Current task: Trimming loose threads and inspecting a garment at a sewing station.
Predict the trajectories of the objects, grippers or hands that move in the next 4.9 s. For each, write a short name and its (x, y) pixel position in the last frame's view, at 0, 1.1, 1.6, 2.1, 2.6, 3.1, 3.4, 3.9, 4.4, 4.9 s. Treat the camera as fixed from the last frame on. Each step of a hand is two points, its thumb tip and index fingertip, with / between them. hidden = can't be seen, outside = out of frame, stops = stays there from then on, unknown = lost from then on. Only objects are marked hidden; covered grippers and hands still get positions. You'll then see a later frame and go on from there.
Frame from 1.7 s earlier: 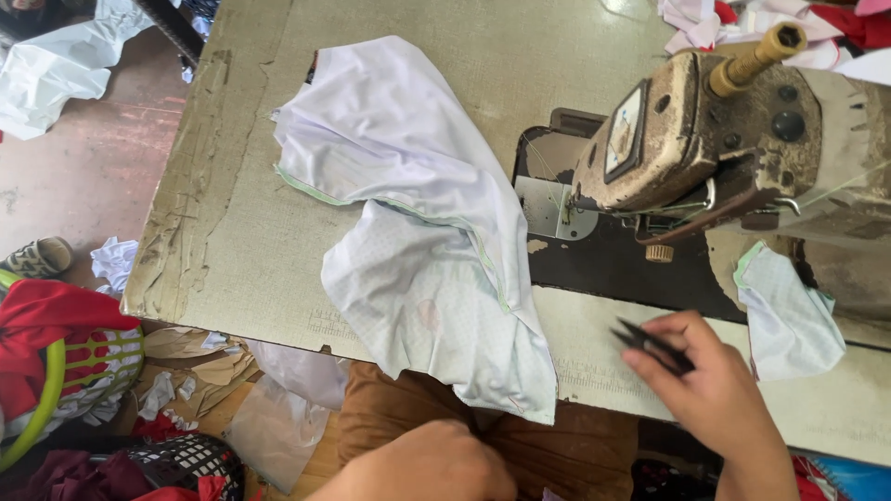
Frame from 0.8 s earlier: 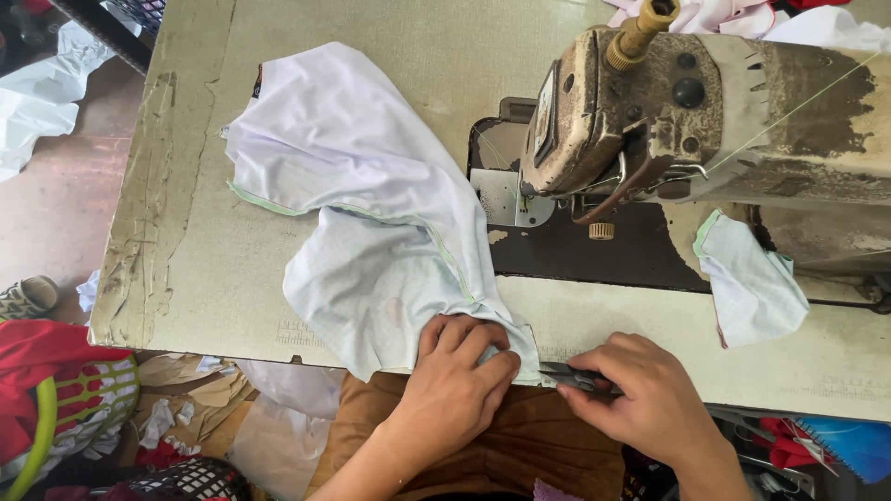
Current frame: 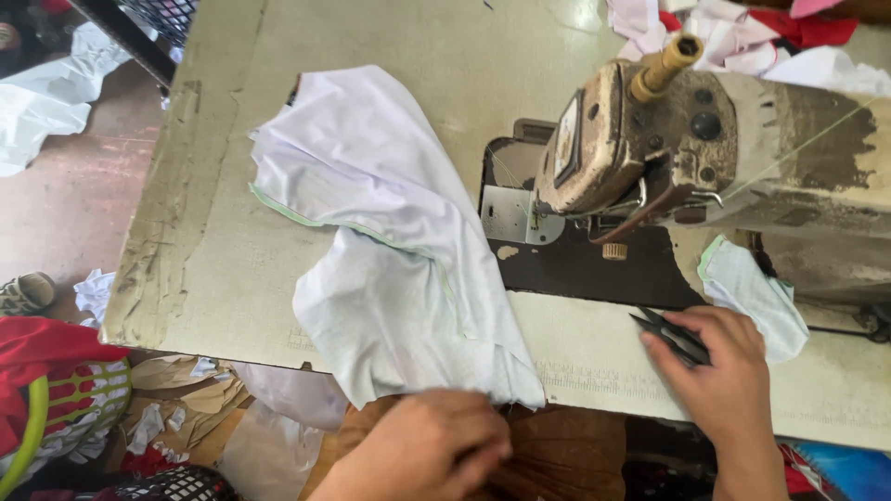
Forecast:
white garment with green trim: (397, 237) (366, 291) (325, 323) (366, 468) (197, 326) (298, 204) (298, 195) (313, 206) (330, 204) (351, 194)
left hand: (505, 440)/(498, 438) (425, 463)/(417, 454) (341, 481)/(345, 469) outside (220, 213)/(214, 172) (488, 212)/(512, 166) (448, 257)/(463, 218) (479, 286)/(472, 273) (510, 231)/(524, 201) (506, 210)/(538, 180)
right hand: (646, 344)/(664, 322) (481, 422)/(483, 426) (382, 500)/(372, 432) outside (277, 363)/(295, 327) (486, 286)/(480, 249) (471, 266)/(465, 231) (491, 280)/(486, 269) (528, 285)/(531, 277) (611, 245)/(571, 235)

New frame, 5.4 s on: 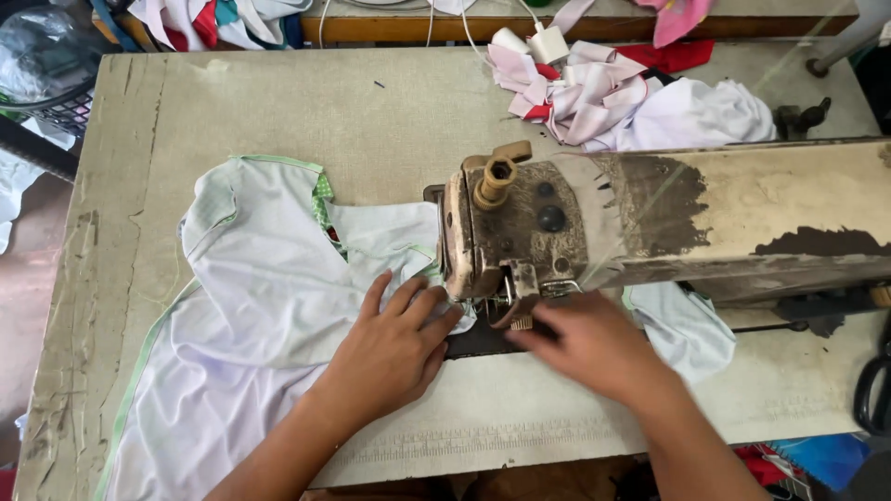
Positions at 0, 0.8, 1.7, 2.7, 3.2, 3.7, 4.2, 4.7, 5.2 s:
white garment with green trim: (271, 306) (290, 306) stops
black thread snips: (617, 369) (617, 369) (607, 361) (590, 369) (590, 369) (593, 394) (475, 475) (530, 433) (515, 434)
small white fabric piece: (685, 330) (538, 421) (519, 403) (497, 423) (456, 436) (472, 450) (445, 437) (469, 443) (468, 447)
left hand: (447, 344)/(456, 313) (525, 454)/(522, 404) (537, 418)/(535, 410) (493, 396)/(486, 400) (425, 400)/(433, 404) (440, 446)/(467, 450) (448, 442)/(447, 422) (461, 458)/(459, 435) (466, 464)/(461, 437)
right hand: (519, 335)/(522, 318) (570, 403)/(559, 381) (602, 373)/(607, 324) (586, 415)/(580, 363) (565, 388)/(573, 335) (607, 371)/(579, 387) (458, 497)/outside (511, 459)/(508, 415) (497, 464)/(496, 422)

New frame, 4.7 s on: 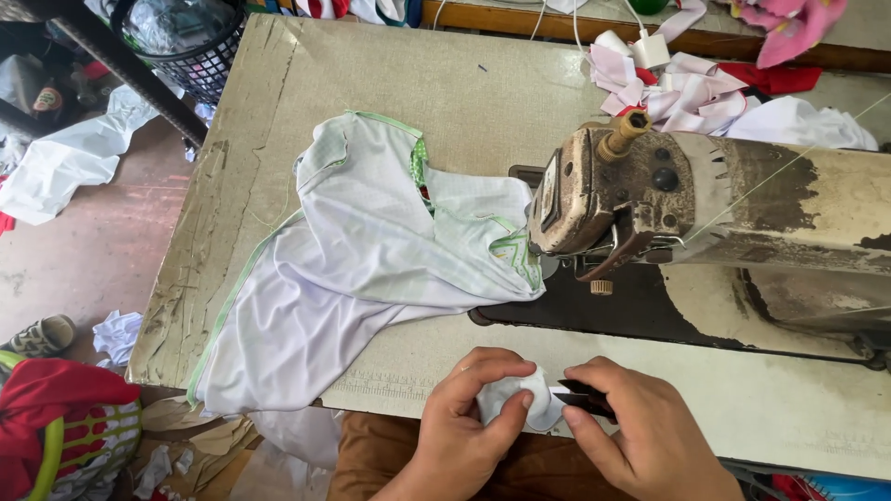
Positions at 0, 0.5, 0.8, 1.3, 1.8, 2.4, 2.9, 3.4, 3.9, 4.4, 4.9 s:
white garment with green trim: (362, 260) (362, 260) (362, 260) (362, 260) (362, 260) (362, 260) (357, 240) (369, 263) stops
black thread snips: (585, 398) (571, 396) (588, 393) (572, 398) (579, 401) (661, 360) stops
small white fabric piece: (522, 399) (517, 403) (516, 402) (517, 404) (521, 405) (499, 425) (505, 298) (558, 328) (637, 456) (645, 473) (493, 438)
left hand: (529, 393)/(533, 370) (533, 399)/(534, 372) (528, 399)/(528, 371) (532, 403)/(532, 374) (531, 403)/(528, 371) (498, 392)/(526, 383) (475, 302)/(469, 303) (564, 352)/(584, 305) (646, 432)/(658, 395) (631, 446)/(681, 398) (517, 407)/(475, 409)
right hand: (570, 411)/(569, 375) (557, 411)/(559, 377) (569, 407)/(570, 371) (560, 410)/(560, 381) (561, 411)/(553, 378) (594, 351)/(581, 320) (535, 310)/(528, 298) (565, 344)/(545, 316) (670, 410)/(623, 381) (637, 454)/(631, 439) (524, 430)/(549, 428)

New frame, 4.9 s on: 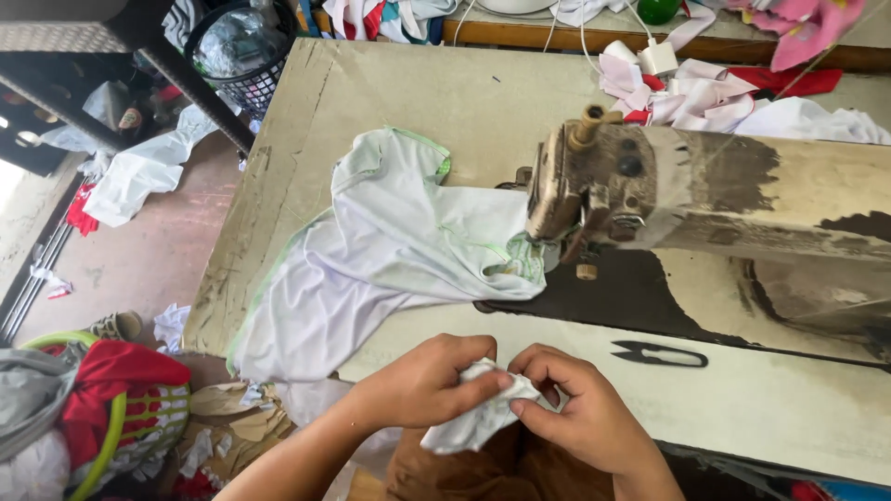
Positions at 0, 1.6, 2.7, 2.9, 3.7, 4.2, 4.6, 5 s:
white garment with green trim: (383, 250) (381, 235) (377, 230) (387, 217) (381, 221) (382, 221) (388, 199) (384, 201)
left hand: (505, 377)/(468, 379) (532, 237)/(527, 227) (535, 216)/(544, 213) (533, 217)/(539, 221) (525, 219)/(531, 221) (534, 221)/(545, 213) (530, 220)/(534, 218) (528, 216)/(532, 210)
right hand: (513, 403)/(536, 402) (617, 293)/(570, 288) (589, 350)/(545, 336) unknown

